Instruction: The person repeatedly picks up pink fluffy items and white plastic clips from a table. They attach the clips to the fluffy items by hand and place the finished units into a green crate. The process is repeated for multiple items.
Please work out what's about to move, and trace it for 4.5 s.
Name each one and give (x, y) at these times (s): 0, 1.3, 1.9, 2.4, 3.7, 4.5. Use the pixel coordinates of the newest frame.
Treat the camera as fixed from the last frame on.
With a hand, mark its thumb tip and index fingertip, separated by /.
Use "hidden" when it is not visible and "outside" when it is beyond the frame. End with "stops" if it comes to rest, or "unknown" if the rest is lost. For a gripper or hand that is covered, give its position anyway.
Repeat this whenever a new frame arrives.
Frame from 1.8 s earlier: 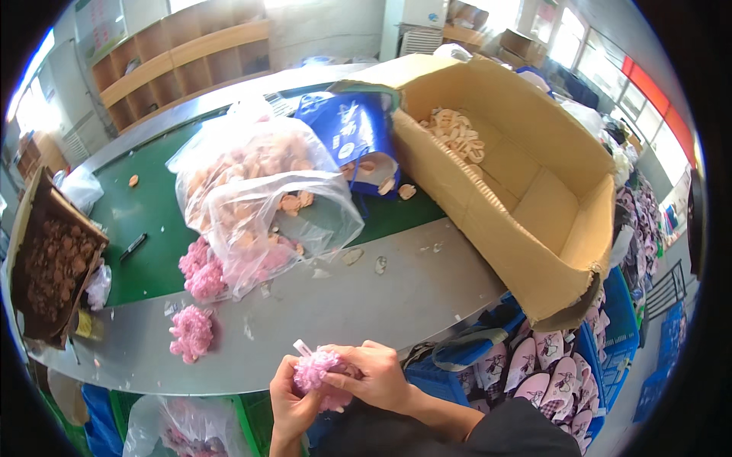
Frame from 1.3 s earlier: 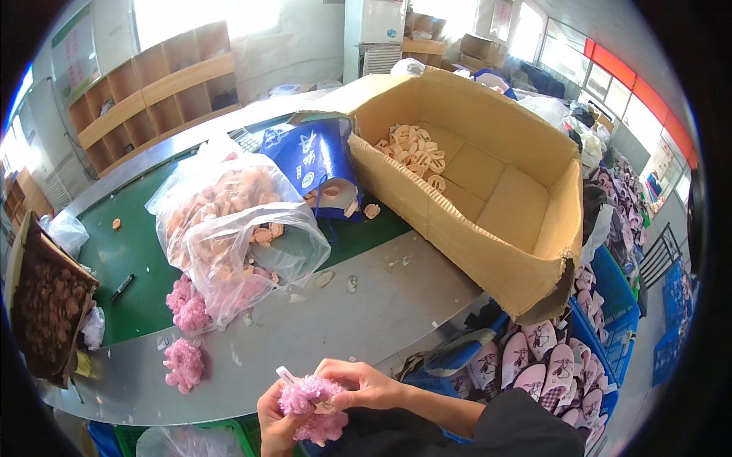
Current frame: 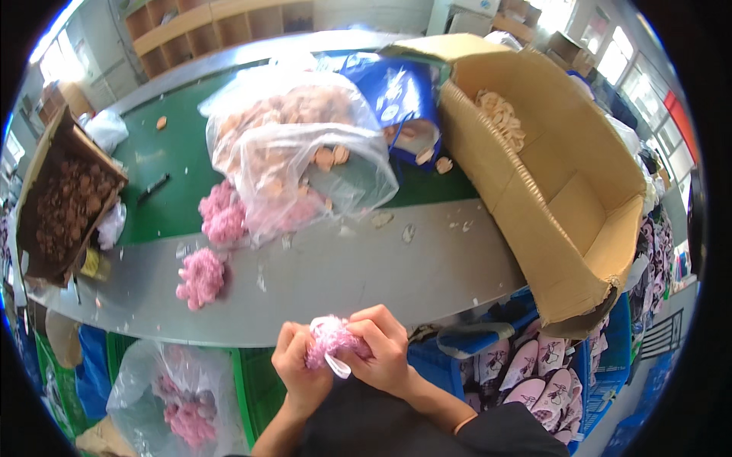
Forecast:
pink fluffy plush toy: (333, 342) (335, 332) (328, 344) (330, 347) (309, 332) (320, 348)
slotted beige plastic clip: (424, 157) (424, 157) hidden hidden hidden (301, 324)
left hand: (329, 341)/(319, 343) (332, 331)/(334, 320) (321, 346)/(326, 319) (328, 363)/(324, 318) (293, 340)/(291, 329) (313, 335)/(312, 326)
right hand: (331, 344)/(349, 332) (345, 348)/(350, 328) (338, 355)/(340, 335) (344, 356)/(343, 333) (420, 159)/(424, 143) (311, 320)/(295, 305)

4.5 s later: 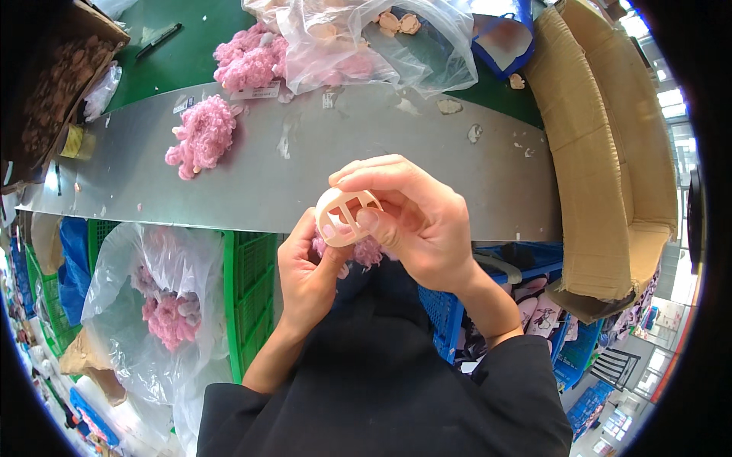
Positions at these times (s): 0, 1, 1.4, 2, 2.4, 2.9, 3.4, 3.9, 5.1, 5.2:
pink fluffy plush toy: (352, 250) (344, 278) (361, 259) (357, 334) (337, 238) (336, 261) (337, 255) (340, 258) (308, 232) (284, 237)
slotted beige plastic clip: (347, 215) (355, 255) (350, 255) (342, 323) (370, 247) (346, 268) (339, 268) hidden hidden hidden
left hand: (348, 231)/(345, 217) (356, 277)/(350, 230) (336, 275)/(341, 239) (302, 250)/(323, 311) (331, 265)/(333, 225) (336, 280)/(310, 237) (338, 272)/(311, 248) (332, 252)/(318, 247) (299, 241)/(293, 206) (274, 243)/(265, 211)
right hand: (364, 211)/(347, 185) (352, 232)/(351, 204) (343, 279)/(359, 243) (337, 319)/(360, 317) (356, 255)/(367, 208) (362, 280)/(332, 238) (351, 276)/(359, 254) (347, 264)/(370, 254) (322, 235)/(326, 224) (303, 254)/(304, 231)

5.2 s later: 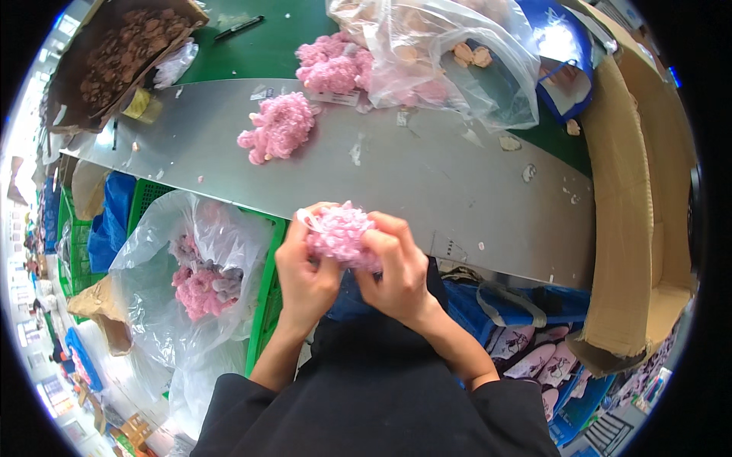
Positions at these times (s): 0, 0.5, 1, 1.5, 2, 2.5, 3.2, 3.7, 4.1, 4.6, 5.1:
pink fluffy plush toy: (341, 235) (195, 299) stops
pink fluffy plush toy: (278, 126) (278, 126) (281, 113) (384, 225) (391, 241) (406, 239) (323, 246) (344, 237) (347, 249) (349, 264) (344, 259)
beige plastic doll face: (462, 54) (462, 54) (462, 54) (462, 54) (462, 54) (462, 54) (465, 58) (413, 224) (404, 261) (414, 269) (401, 268)
left hand: (332, 238)/(331, 207) (175, 287)/(169, 273) (302, 131)/(296, 111) (362, 202)/(374, 189) (377, 222)/(373, 204) (389, 278)/(400, 220) (317, 241)/(328, 242) (334, 229)/(345, 217) (335, 237)/(354, 239) (329, 233)/(350, 230) (327, 238)/(345, 234)
right hand: (356, 254)/(364, 233) (419, 210)/(418, 203) (461, 208)/(460, 208) (407, 226)/(410, 203) (394, 248)/(410, 255) (377, 274)/(387, 260) (459, 54)/(472, 51) (394, 237)/(401, 197) (380, 264)/(387, 245) (407, 269)/(390, 241) (388, 273)/(392, 233)

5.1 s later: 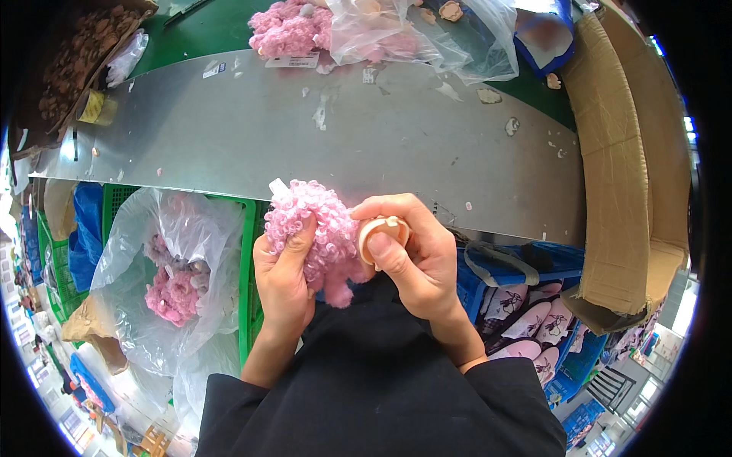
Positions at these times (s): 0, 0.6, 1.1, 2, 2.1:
pink fluffy plush toy: (317, 236) (319, 237) (320, 221) (365, 233) (365, 235)
beige plastic doll face: (383, 239) (383, 232) (364, 210) (419, 224) (421, 225)
left hand: (295, 216)/(315, 208) (308, 218)/(331, 217) (320, 220)/(333, 207) (363, 225)/(382, 231) (364, 226)/(382, 231)
right hand: (369, 247)/(368, 200) (359, 234)/(363, 209) (345, 217)/(353, 179) (366, 228)/(387, 202) (372, 225)/(390, 205)

